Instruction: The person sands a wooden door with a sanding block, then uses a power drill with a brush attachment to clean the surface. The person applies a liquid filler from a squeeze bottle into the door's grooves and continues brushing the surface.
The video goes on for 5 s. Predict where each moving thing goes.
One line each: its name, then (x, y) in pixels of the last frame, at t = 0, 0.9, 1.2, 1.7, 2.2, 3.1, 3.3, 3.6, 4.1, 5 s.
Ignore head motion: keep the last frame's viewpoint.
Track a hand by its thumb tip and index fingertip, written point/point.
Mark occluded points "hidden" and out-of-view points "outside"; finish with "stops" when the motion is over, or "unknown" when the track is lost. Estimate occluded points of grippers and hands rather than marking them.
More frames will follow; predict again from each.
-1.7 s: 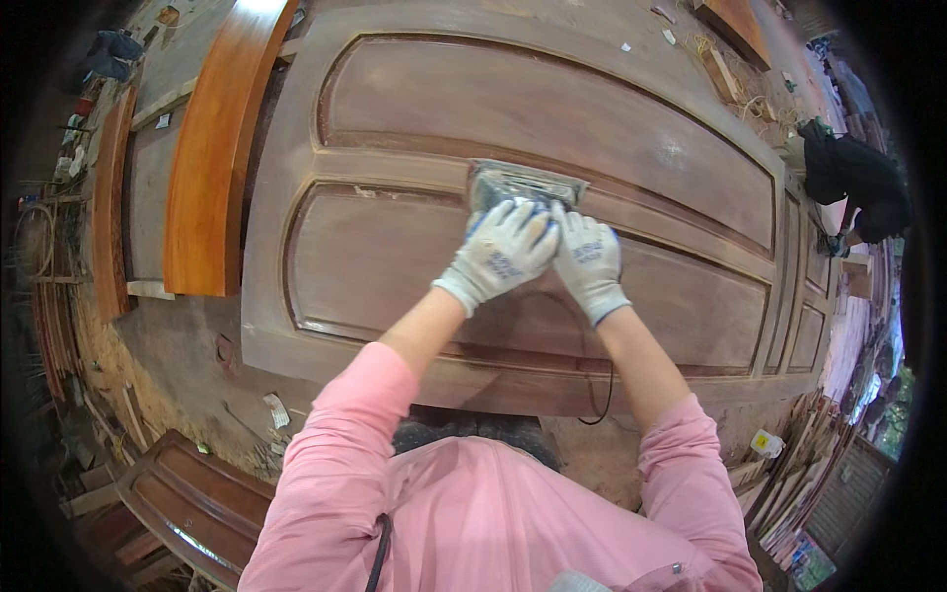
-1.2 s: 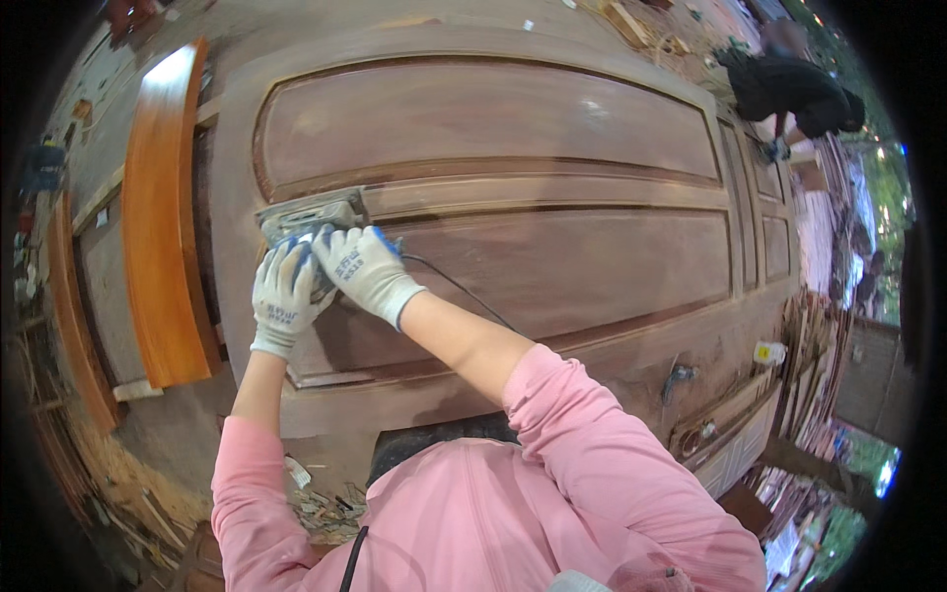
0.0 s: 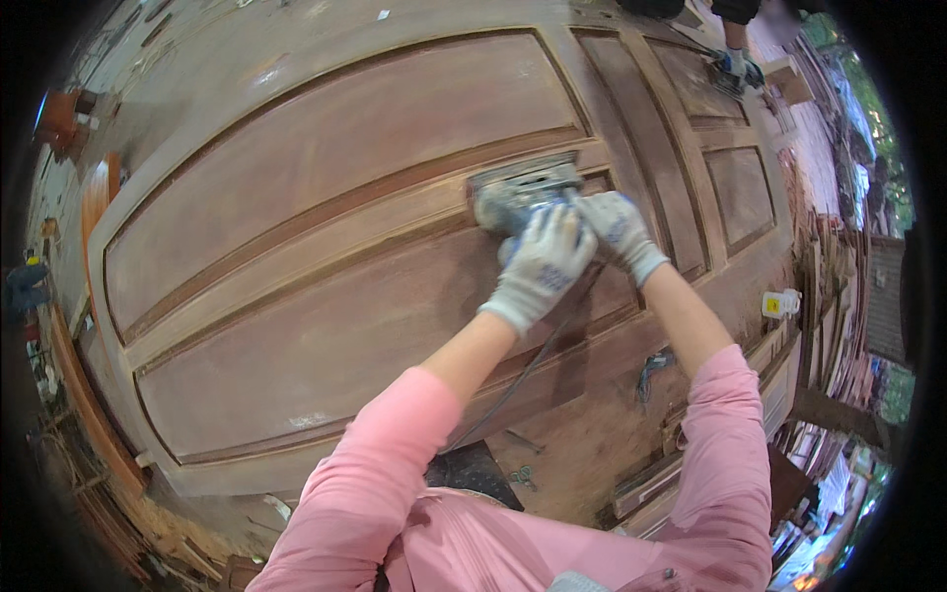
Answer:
blue-grey electric pad sander: (524, 198) (275, 281) (208, 299) (342, 204) (385, 241) (203, 448) (264, 434) (341, 399) (268, 435) (500, 353)
left hand: (575, 250)/(582, 230) (311, 345)/(288, 304) (217, 322)/(190, 286) (343, 210)/(323, 162) (416, 257)/(403, 207) (204, 460)/(183, 439) (260, 451)/(238, 426) (394, 439)/(370, 418) (302, 474)/(273, 458) (546, 406)/(549, 378)
right hand: (580, 219)/(568, 196) (317, 298)/(308, 280) (231, 292)/(228, 279) (362, 184)/(360, 168) (430, 238)/(435, 212) (215, 441)/(212, 426) (277, 426)/(274, 407) (411, 406)/(410, 381) (306, 452)/(302, 445) (554, 354)/(554, 347)

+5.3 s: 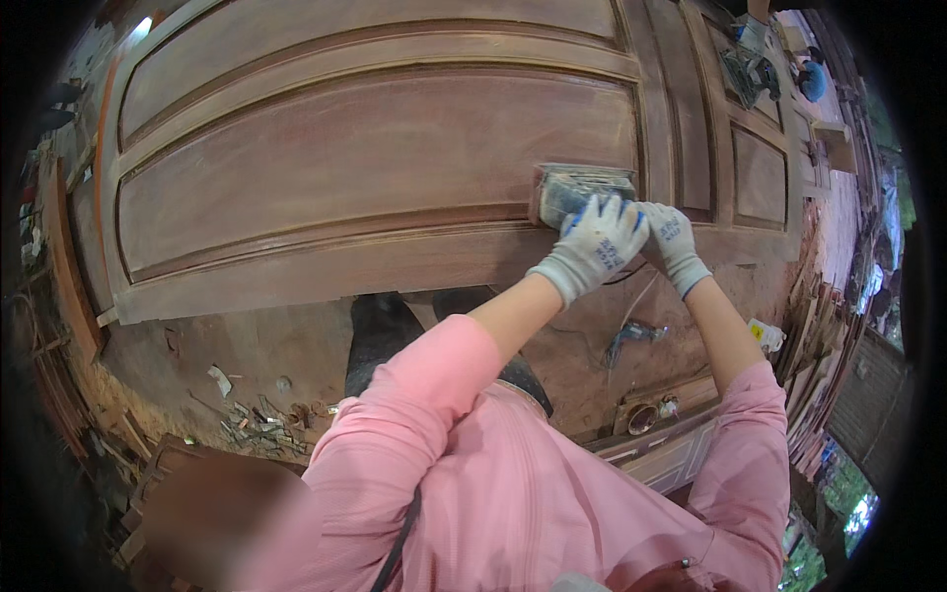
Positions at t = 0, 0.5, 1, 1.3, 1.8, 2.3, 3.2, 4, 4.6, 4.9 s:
blue-grey electric pad sander: (580, 197) (532, 197) (378, 252) (516, 218) (600, 229) (361, 230) (272, 234) (156, 261) (165, 251) (155, 275)
left hand: (628, 241)/(639, 218) (575, 242)/(583, 211) (379, 268)/(376, 220) (588, 245)/(590, 215) (635, 207)/(619, 176) (358, 195)/(359, 161) (254, 202)/(252, 175) (129, 224)/(138, 222) (137, 219)/(148, 218) (131, 249)/(131, 247)
right hand: (634, 227)/(630, 209) (592, 224)/(588, 202) (402, 247)/(400, 239) (598, 226)/(593, 222) (634, 206)/(636, 194) (394, 199)/(404, 172) (276, 218)/(281, 189) (159, 247)/(165, 231) (168, 247)/(175, 229) (161, 261)/(165, 237)

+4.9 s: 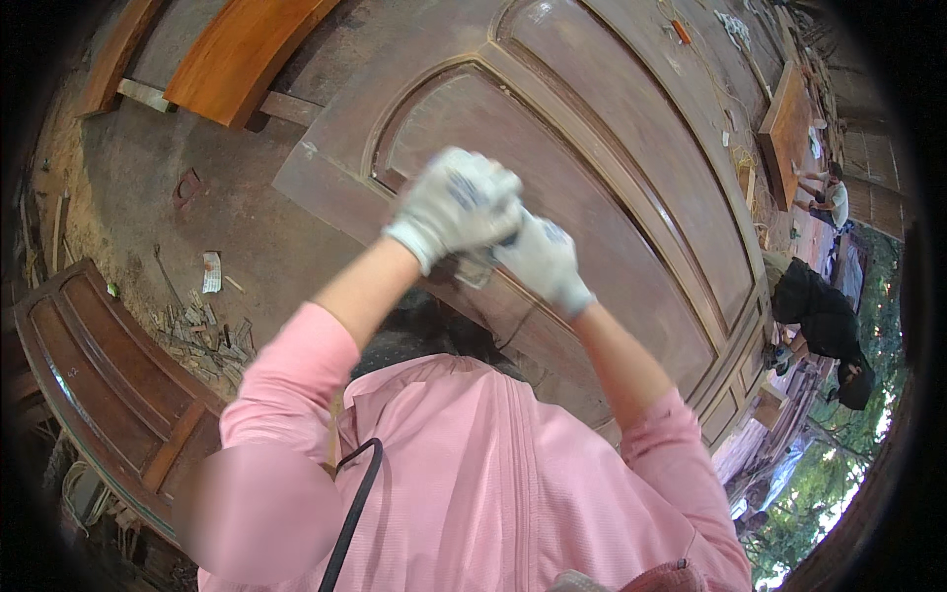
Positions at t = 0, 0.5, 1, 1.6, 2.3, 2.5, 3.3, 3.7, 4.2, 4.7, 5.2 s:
blue-grey electric pad sander: (481, 249) (499, 230) (470, 203) (475, 217) (416, 123) (404, 96) (568, 297) (568, 425) (426, 507) (470, 511) (510, 512)
left hand: (509, 207)/(499, 196) (528, 289)/(535, 268) (496, 258)/(500, 237) (489, 190)/(484, 178) (416, 95)/(413, 91) (408, 66)/(409, 61) (571, 264)/(592, 231) (448, 195)/(457, 153) (512, 318)/(535, 288) (600, 394)/(625, 376) (627, 423)/(646, 409)
right hand: (495, 241)/(504, 216) (534, 295)/(541, 279) (502, 278)/(516, 258) (477, 229)/(497, 205) (429, 154)/(433, 133) (416, 128)/(423, 104) (549, 324)/(564, 314) (537, 436)/(542, 433) (413, 497)/(410, 497) (429, 493)/(421, 493) (492, 505)/(478, 509)

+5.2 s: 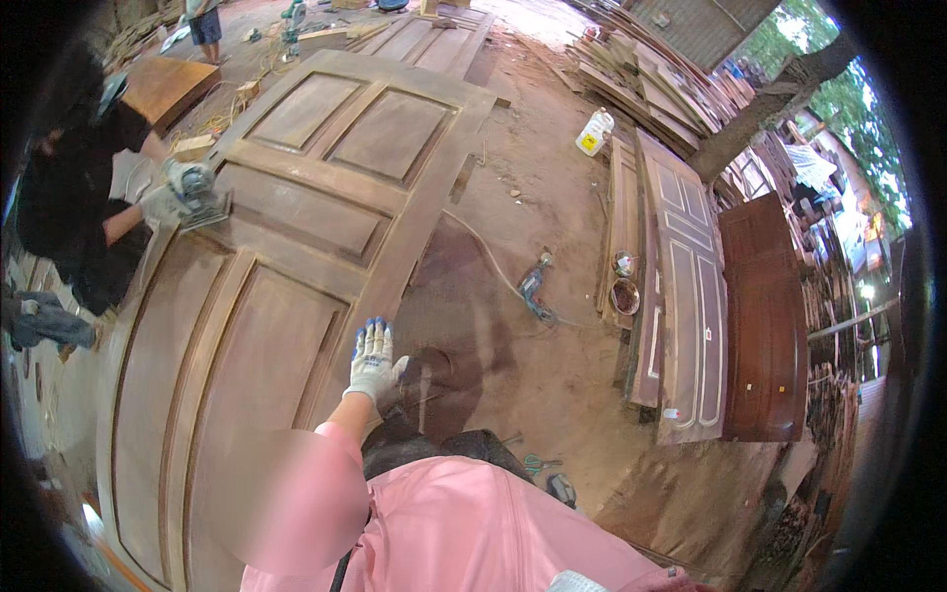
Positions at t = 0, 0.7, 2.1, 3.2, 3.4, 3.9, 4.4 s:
blue-grey electric pad sander: (559, 490) (578, 405) (544, 318) (474, 291) stops
left hand: (406, 358)/(384, 324) (430, 272)/(404, 242) (435, 201)/(433, 169) (386, 208)/(402, 194) (377, 198)/(381, 167) (379, 207)/(381, 179) (377, 210)/(389, 180)
right hand: (551, 507)/(566, 505) (570, 421)/(573, 422) (539, 336)/(542, 333) (490, 308)/(478, 297) (490, 308)/(477, 297) (489, 292)/(498, 274) (528, 290)/(537, 296)

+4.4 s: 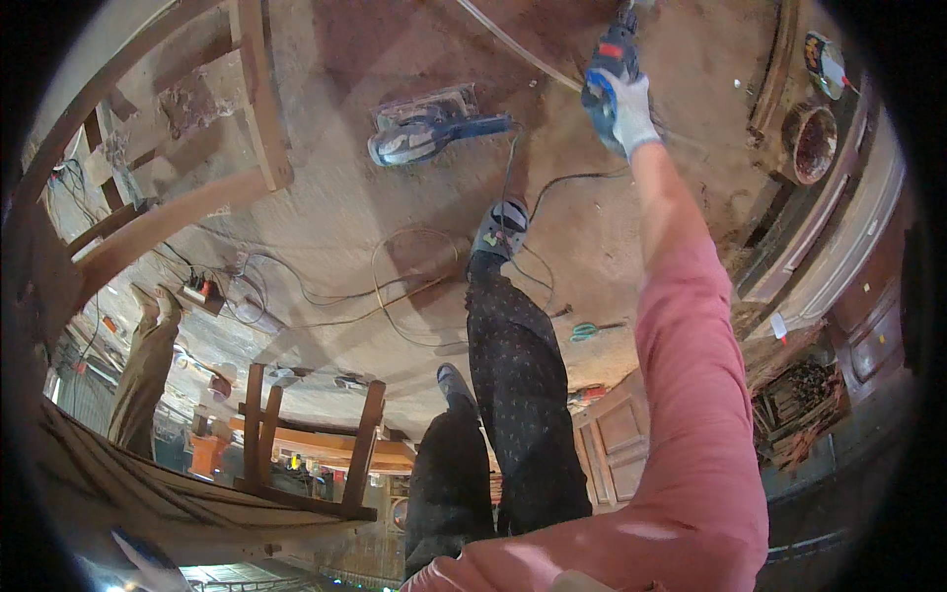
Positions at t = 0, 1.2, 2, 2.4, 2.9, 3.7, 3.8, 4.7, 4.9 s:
blue power drill with brush attachment: (611, 71) outside outside outside (391, 589) (387, 586) (386, 586) (393, 552) (393, 549)
left hand: (143, 525)/(101, 520) (345, 572)/(332, 561) outside outside (375, 580)/(370, 576) (381, 574)/(365, 570) (380, 573)/(363, 571) (375, 533)/(378, 536) (373, 532)/(375, 533)
right hand: (590, 71)/(616, 70) outside outside outside (409, 576)/(398, 579) (373, 565)/(363, 553) (383, 568)/(372, 558) (397, 567)/(390, 560) (405, 568)/(398, 562)

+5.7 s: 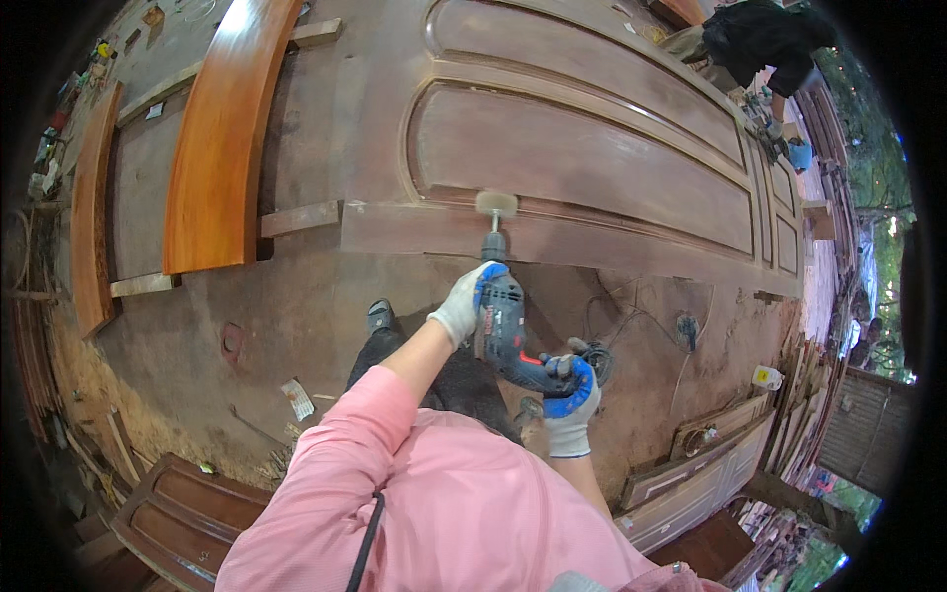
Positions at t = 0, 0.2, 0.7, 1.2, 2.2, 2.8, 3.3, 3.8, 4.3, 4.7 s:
blue power drill with brush attachment: (500, 318) (443, 317) (386, 318) (365, 317) (374, 313) (421, 321) (418, 319) (428, 316) (441, 316) (431, 303)
left hand: (495, 266)/(501, 275) (437, 264)/(443, 273) (383, 261)/(389, 269) (359, 261)/(365, 272) (373, 259)/(380, 268) (428, 264)/(433, 272) (428, 264)/(431, 273) (438, 262)/(443, 272) (452, 261)/(457, 272) (438, 249)/(446, 259)
right hand: (576, 362)/(572, 344) (518, 362)/(515, 345) (463, 358)/(458, 346) (441, 352)/(438, 339) (445, 358)/(442, 350) (485, 378)/(480, 375) (479, 374)/(475, 374) (480, 373)/(484, 366) (497, 377)/(493, 368) (499, 348)/(498, 335)

